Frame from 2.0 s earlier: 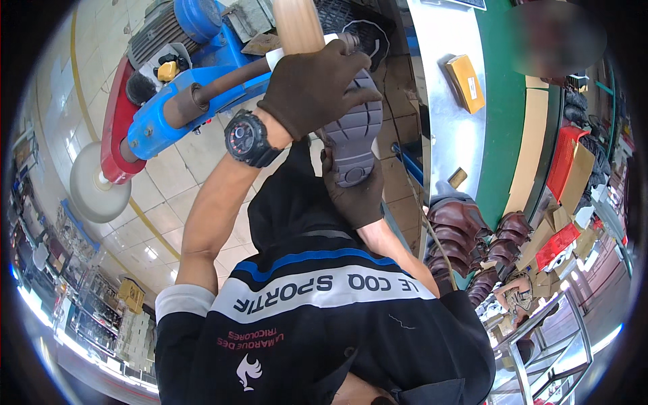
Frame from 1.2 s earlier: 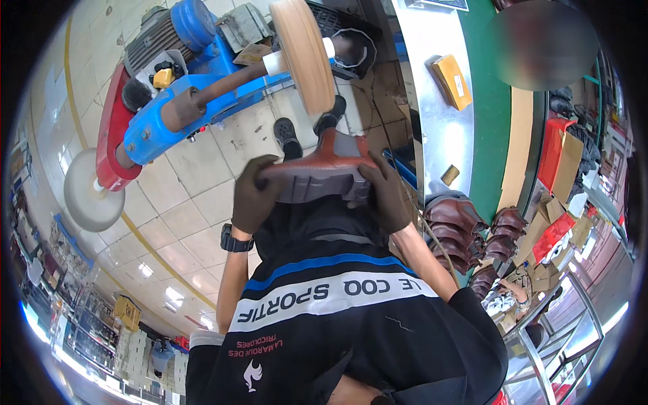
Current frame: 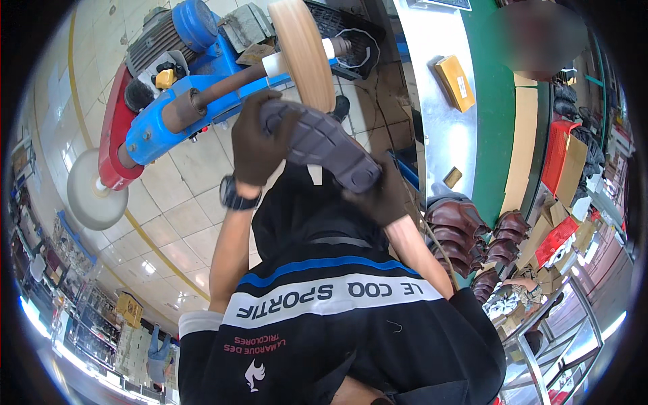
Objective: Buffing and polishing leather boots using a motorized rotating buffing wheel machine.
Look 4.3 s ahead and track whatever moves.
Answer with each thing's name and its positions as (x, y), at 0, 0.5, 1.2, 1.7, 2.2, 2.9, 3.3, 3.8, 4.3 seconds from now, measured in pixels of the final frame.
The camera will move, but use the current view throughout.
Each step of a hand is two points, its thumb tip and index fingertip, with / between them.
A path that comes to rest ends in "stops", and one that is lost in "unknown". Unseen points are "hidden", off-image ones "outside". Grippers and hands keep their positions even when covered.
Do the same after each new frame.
brown leather ankle boot: (320, 144) (318, 150) (357, 147) (351, 194) (343, 137) (362, 125) (351, 178) (325, 134) (338, 139)
left hand: (294, 119)/(277, 101) (235, 111)/(240, 107) (381, 77)/(374, 67) (421, 146)/(404, 126) (322, 169)/(302, 142) (268, 101)/(311, 106) (308, 166)/(301, 139) (272, 126)/(279, 119) (271, 107)/(296, 111)
right hand: (363, 175)/(358, 152) (384, 167)/(361, 145) (326, 207)/(338, 171) (373, 190)/(387, 143) (362, 126)/(373, 91) (397, 123)/(418, 99) (398, 207)/(405, 169) (354, 138)/(351, 120) (368, 151)/(368, 135)

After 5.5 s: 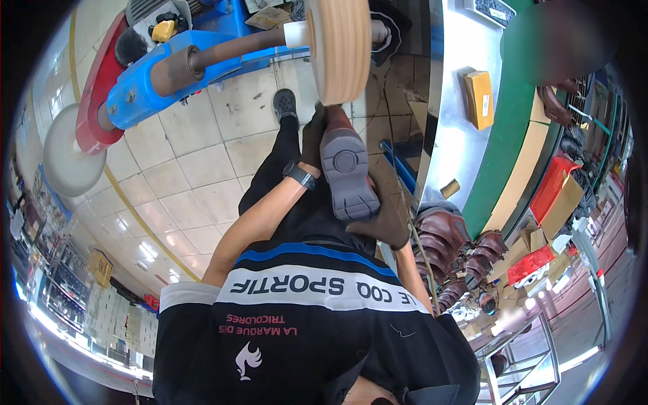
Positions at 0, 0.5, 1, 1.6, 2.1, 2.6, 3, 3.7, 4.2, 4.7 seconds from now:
brown leather ankle boot: (346, 167) (343, 156) (344, 152) (363, 155) (352, 148) (349, 128) (380, 164) (352, 130) (353, 120) (379, 188)
left hand: (325, 119)/(335, 115) (307, 74)/(341, 86) (306, 61)/(340, 75) (318, 75)/(352, 88) (306, 67)/(347, 92) (323, 63)/(339, 61) (352, 140)/(362, 124) (317, 89)/(320, 85) (306, 52)/(341, 54) (340, 163)/(344, 157)
right hand: (351, 224)/(372, 169) (334, 190)/(357, 137) (329, 180)/(346, 142) (369, 179)/(350, 168) (337, 176)/(343, 149) (338, 127)/(340, 117) (407, 186)/(371, 174) (373, 126)/(362, 114) (385, 94)/(369, 92) (409, 204)/(387, 178)

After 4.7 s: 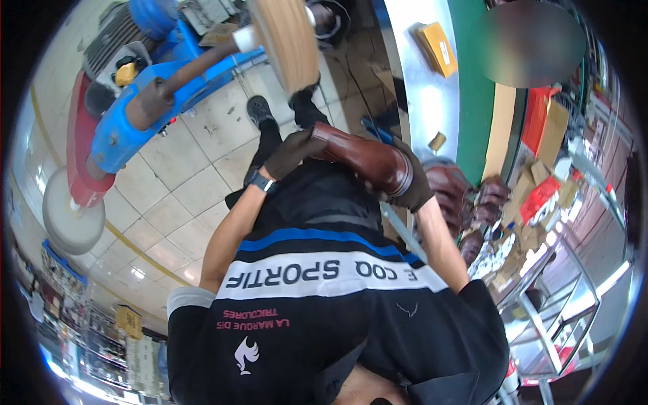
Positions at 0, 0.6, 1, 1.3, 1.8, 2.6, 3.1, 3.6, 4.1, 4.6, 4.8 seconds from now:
brown leather ankle boot: (364, 159) (413, 133) (494, 143) (526, 148) (528, 167) (333, 101) (328, 116) (309, 129) (289, 115) (299, 140) (299, 119)
left hand: (321, 147)/(324, 142) (385, 125)/(382, 110) (529, 139)/(529, 138) (552, 150)/(551, 151) (554, 173)/(548, 168) (274, 71)/(299, 67) (281, 83)/(288, 73) (273, 89)/(297, 84) (275, 65)/(288, 60) (279, 99)/(297, 88) (285, 86)/(305, 76)
right hand: (395, 164)/(368, 147) (430, 161)/(442, 126) (471, 160)/(453, 126) (501, 158)/(487, 125) (507, 111)/(508, 82) (322, 133)/(317, 126) (315, 156)/(316, 140) (322, 174)/(327, 119) (310, 154)/(309, 92) (329, 177)/(315, 111) (324, 139)/(305, 90)

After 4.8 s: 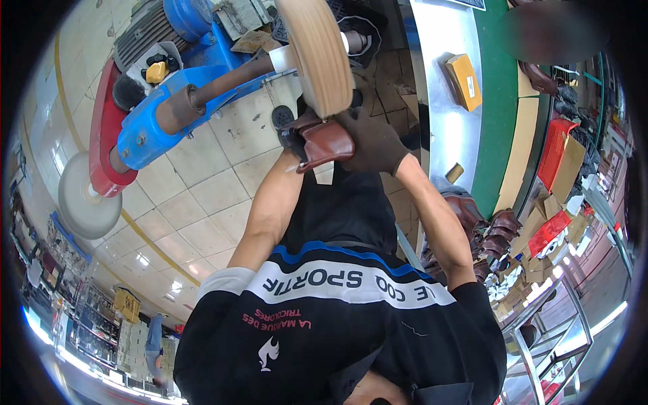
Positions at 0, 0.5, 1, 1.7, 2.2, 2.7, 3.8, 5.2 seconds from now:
brown leather ankle boot: (324, 140) (343, 190) (335, 139) (378, 161) (339, 154) (325, 136) (368, 148) (523, 196)
left hand: (313, 104)/(332, 96) (331, 117)/(355, 114) (301, 83)/(317, 80) (311, 121)/(330, 121) (282, 145)/(274, 132) (261, 99)/(259, 99) (336, 88)/(323, 85) (437, 245)/(450, 239)
right hand: (346, 162)/(333, 112) (359, 228)/(359, 168) (331, 173)/(344, 119) (380, 196)/(373, 178) (373, 157)/(349, 160) (364, 125)/(339, 133) (343, 119)/(326, 118) (436, 162)/(413, 142)

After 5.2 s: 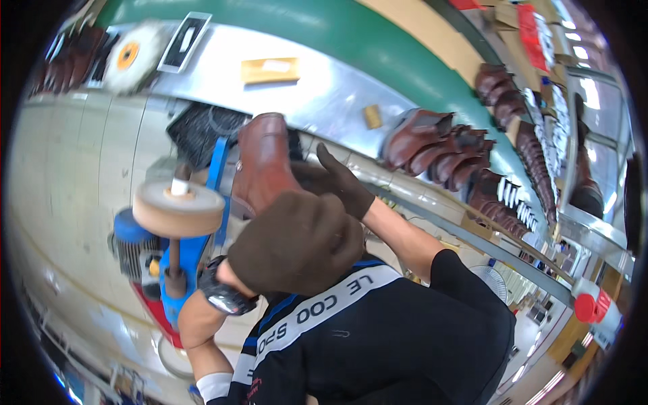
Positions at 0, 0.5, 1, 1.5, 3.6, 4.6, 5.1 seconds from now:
brown leather ankle boot: (265, 167) (404, 23) (427, 5) outside stops
brown leather ankle boot: hidden outside outside outside (270, 196) (261, 240) (273, 192)
left hand: (340, 241)/(341, 228) (369, 150)/(383, 138) (277, 169)/(276, 155) outside (256, 190)/(255, 178) (236, 214)/(250, 195) (239, 179)/(243, 168)
right hand: (310, 159)/(286, 165) (384, 39)/(387, 33) (404, 16)/(415, 19) (411, 20)/(415, 21) (294, 206)/(289, 200) (308, 246)/(287, 214) (288, 218)/(260, 182)

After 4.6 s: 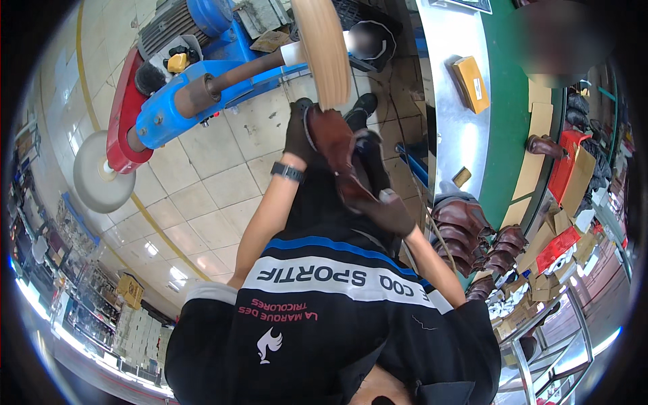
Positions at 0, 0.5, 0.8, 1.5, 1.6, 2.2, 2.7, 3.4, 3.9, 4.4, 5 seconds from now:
brown leather ankle boot: (344, 157) (362, 131) (347, 138) (364, 157) (363, 152) (352, 139) (335, 128) (334, 140) (335, 145) (389, 160) (352, 161)
left hand: (311, 105)/(335, 108) (323, 83)/(333, 81) (331, 94)/(328, 87) (328, 108)/(344, 111) (329, 103)/(344, 104) (334, 95)/(359, 96) (330, 105)/(360, 104) (318, 127)/(355, 128) (321, 121)/(361, 124) (350, 126)/(358, 119) (358, 132)/(336, 109)
right hand: (352, 198)/(363, 160) (346, 159)/(364, 114) (341, 167)/(363, 118) (369, 206)/(381, 150) (364, 201)/(381, 143) (352, 176)/(378, 125) (338, 147)/(354, 106) (339, 174)/(349, 131) (336, 183)/(346, 138) (391, 198)/(403, 161) (368, 187)/(397, 129)

